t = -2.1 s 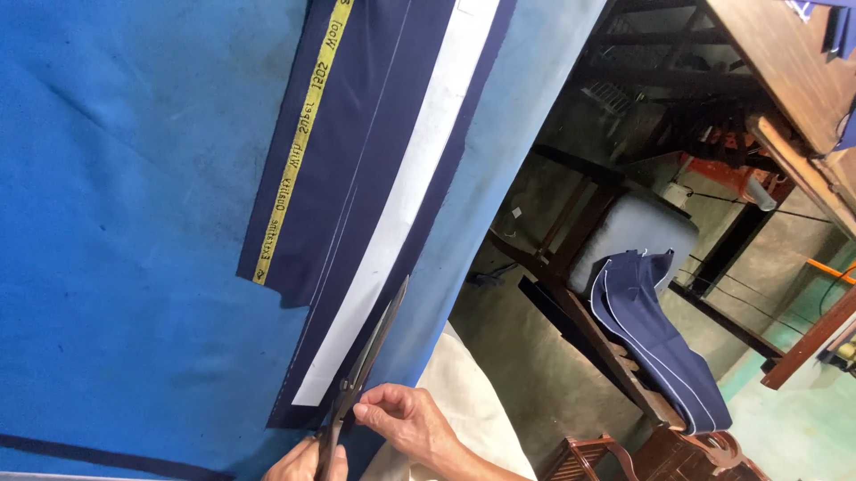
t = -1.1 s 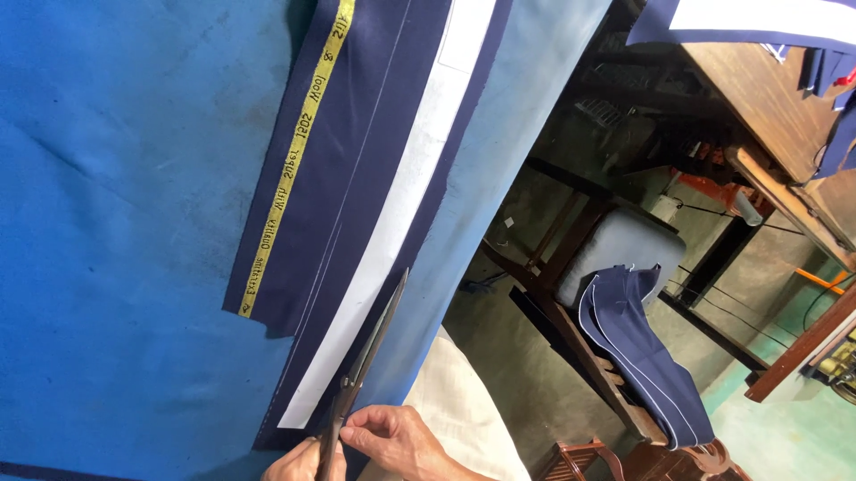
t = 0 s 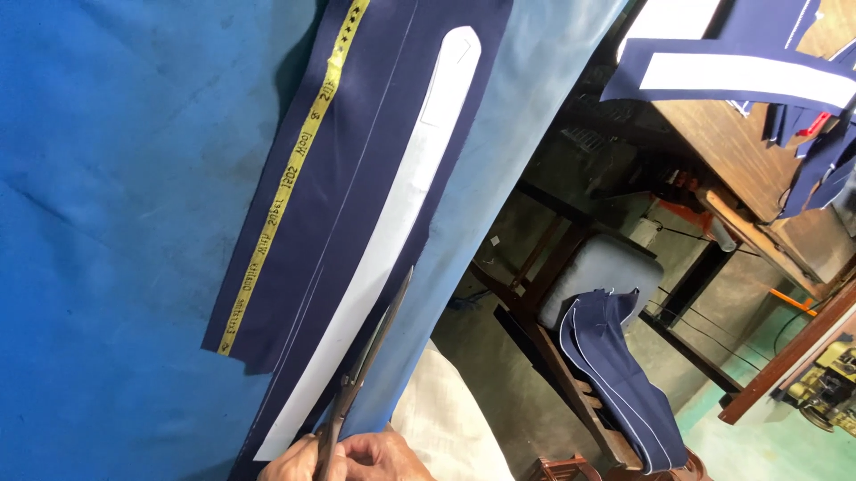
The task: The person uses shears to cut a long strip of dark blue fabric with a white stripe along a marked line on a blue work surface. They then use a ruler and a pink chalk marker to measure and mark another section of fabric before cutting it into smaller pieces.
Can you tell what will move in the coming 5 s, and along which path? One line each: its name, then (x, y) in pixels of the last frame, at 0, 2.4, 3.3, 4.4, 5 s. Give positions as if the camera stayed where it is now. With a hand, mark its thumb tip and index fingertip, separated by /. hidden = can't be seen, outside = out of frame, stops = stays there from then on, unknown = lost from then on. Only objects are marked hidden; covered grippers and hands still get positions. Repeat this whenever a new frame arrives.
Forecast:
large metal tailor's shears: (350, 383) (383, 384) outside outside outside
long navy fabric strip with white stripe: (383, 243) (377, 256) (352, 299) (345, 320) (347, 315)
left hand: (335, 444)/(343, 439) (346, 430)/(353, 451) outside outside outside
right hand: (326, 453)/(323, 470) (359, 447)/(356, 448) outside outside/(246, 464) outside/(248, 466)

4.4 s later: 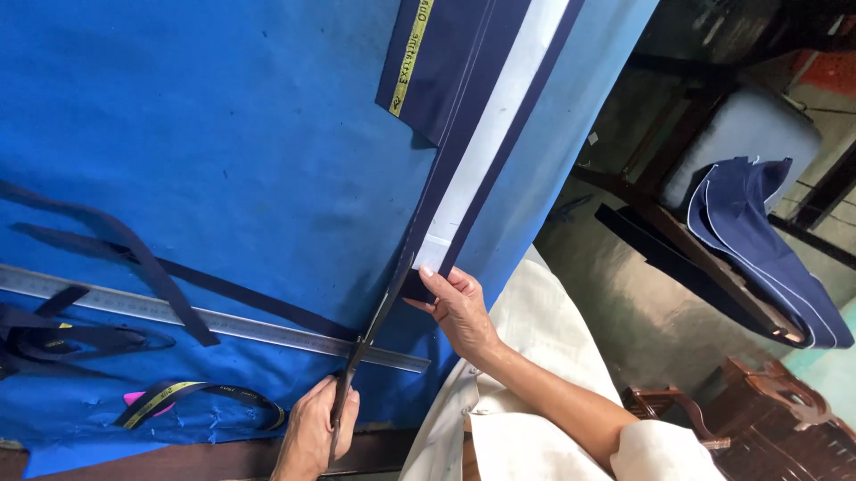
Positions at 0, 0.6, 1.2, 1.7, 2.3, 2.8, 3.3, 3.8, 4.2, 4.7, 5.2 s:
large metal tailor's shears: (360, 349) (362, 343) (369, 328) (381, 311) (388, 300) (389, 291) (404, 268) (420, 240) (427, 227) (441, 196) (457, 160)
long navy fabric strip with white stripe: (508, 94) (511, 87) (518, 57) (527, 43) (535, 25) (537, 18) outside outside outside outside outside
left hand: (355, 393)/(356, 396) (354, 390)/(352, 404) (364, 375)/(362, 385) (378, 358)/(376, 360) (384, 349)/(383, 357) (388, 338)/(385, 344) (402, 314)/(401, 328) (418, 294)/(420, 308) (424, 275)/(419, 305) (442, 246)/(440, 270) (464, 210)/(462, 230)
right hand: (425, 270)/(412, 257) (427, 268)/(415, 259) (438, 251)/(423, 242) (448, 226)/(461, 256) (467, 193)/(470, 218) (472, 181)/(504, 216) (481, 156)/(516, 192) (514, 99)/(533, 128) (517, 94)/(526, 117) (547, 31)/(538, 54) (547, 31)/(541, 60)

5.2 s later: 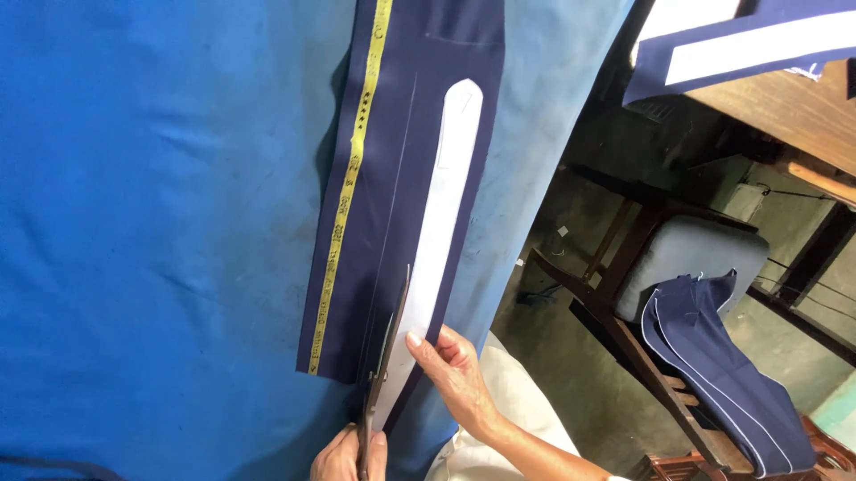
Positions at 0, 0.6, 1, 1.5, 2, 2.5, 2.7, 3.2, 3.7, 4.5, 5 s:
large metal tailor's shears: (377, 377) (384, 356) (388, 352) (393, 330) (395, 315) (399, 299) (400, 288) (401, 274) (404, 260) (407, 243) (422, 322)
long navy fabric strip with white stripe: (428, 267) (428, 275) (428, 275) (430, 275) (430, 265) (430, 263) (429, 259) (428, 259) (429, 256) (427, 254) (416, 315)
left hand: (377, 434)/(379, 444) (387, 414)/(388, 423) (387, 402)/(387, 428) (399, 386)/(398, 397) (404, 374)/(403, 387) (404, 354)/(403, 377) (410, 349)/(409, 363) (414, 332)/(412, 354) (417, 320)/(417, 353) (425, 310)/(423, 340) unknown
right hand: (410, 337)/(410, 352) (445, 260)/(447, 285) (438, 259)/(461, 288) (436, 267)/(425, 269) (462, 216)/(460, 226) (460, 204)/(480, 226) (460, 206)/(482, 228) (460, 207)/(492, 233) (462, 206)/(496, 235) (463, 207)/(491, 237) (436, 313)/(457, 334)

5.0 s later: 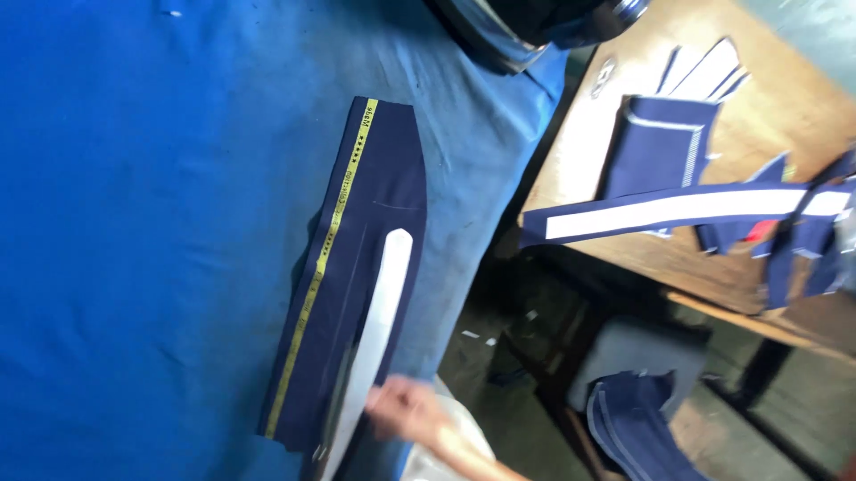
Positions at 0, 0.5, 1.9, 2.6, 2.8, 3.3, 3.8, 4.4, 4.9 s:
large metal tailor's shears: (361, 399) (365, 471) (499, 233) (472, 233) (454, 229) (428, 405) outside outside outside
long navy offcut with yellow selvage: hidden hidden hidden hidden hidden (277, 366) (264, 451) (171, 442) (171, 442)
small navy fabric piece with yellow selvage: hidden hidden hidden hidden hidden (332, 195) (316, 266) (294, 226) (138, 404)
right hand: (367, 394)/(383, 412) (445, 376)/(438, 374) (422, 208)/(433, 212) (418, 203)/(431, 212) (417, 203)/(431, 210) (375, 215)/(384, 208) (222, 408)/(210, 390) (278, 227)/(323, 187) (220, 370)/(193, 366)

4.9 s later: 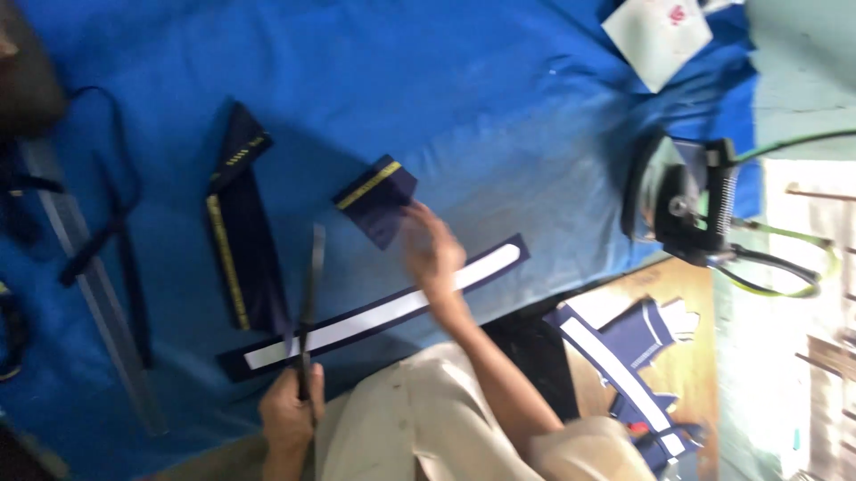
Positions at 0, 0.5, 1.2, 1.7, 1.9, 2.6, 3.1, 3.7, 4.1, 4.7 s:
large metal tailor's shears: (304, 334) (299, 342) (330, 328) (344, 312) (346, 308) (356, 292) (327, 328) (321, 311) (323, 306) (334, 288)
small navy fabric piece with yellow selvage: (377, 199) (363, 223) stops
left hand: (317, 369)/(307, 395) (302, 392)/(299, 400) (326, 369)/(319, 387) (340, 350)/(332, 369) (337, 349)/(325, 374) (349, 329)/(337, 357) (321, 377)/(318, 389) (305, 358)/(300, 363) (310, 353)/(303, 356) (325, 333)/(306, 358)
right hand: (411, 224)/(408, 210) (356, 286)/(367, 251) (383, 267)/(370, 266) (383, 257)/(372, 255) (383, 255)/(372, 254) (383, 257)/(373, 253) (370, 260)/(359, 264) stops

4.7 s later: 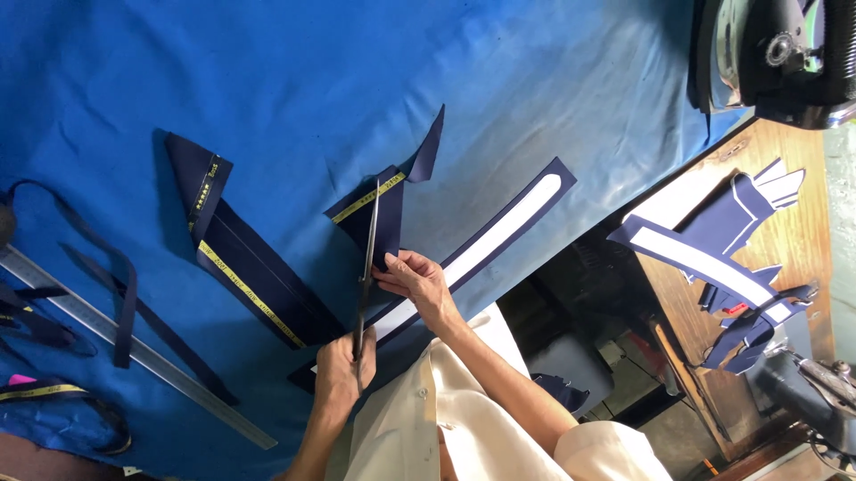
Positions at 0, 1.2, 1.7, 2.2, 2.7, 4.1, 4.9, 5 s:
large metal tailor's shears: (365, 282) (369, 290) (379, 297) (388, 303) (287, 423) (231, 414) (228, 352) (228, 348)
long navy fabric strip with white stripe: (447, 277) (447, 277) (447, 277) (447, 277) (447, 277) (447, 277) (447, 277) (426, 289)
small navy fabric piece with yellow selvage: (366, 214) (383, 217) (383, 217) (383, 217) (371, 231) (100, 358) hidden hidden
short narrow navy fabric strip: (389, 220) (460, 233) (716, 302) hidden hidden hidden hidden hidden
pointed navy fabric scrap: (427, 151) (427, 151) (427, 151) (427, 151) (422, 165) (139, 378) hidden hidden
left hand: (373, 332)/(364, 361) (359, 336)/(348, 354) unknown
right hand: (389, 260)/(381, 257) (485, 252)/(484, 255) (723, 308)/(720, 313) (754, 302)/(762, 302) (350, 271)/(368, 234) (287, 293)/(309, 254) (557, 222)/(562, 211) (578, 194)/(590, 185)

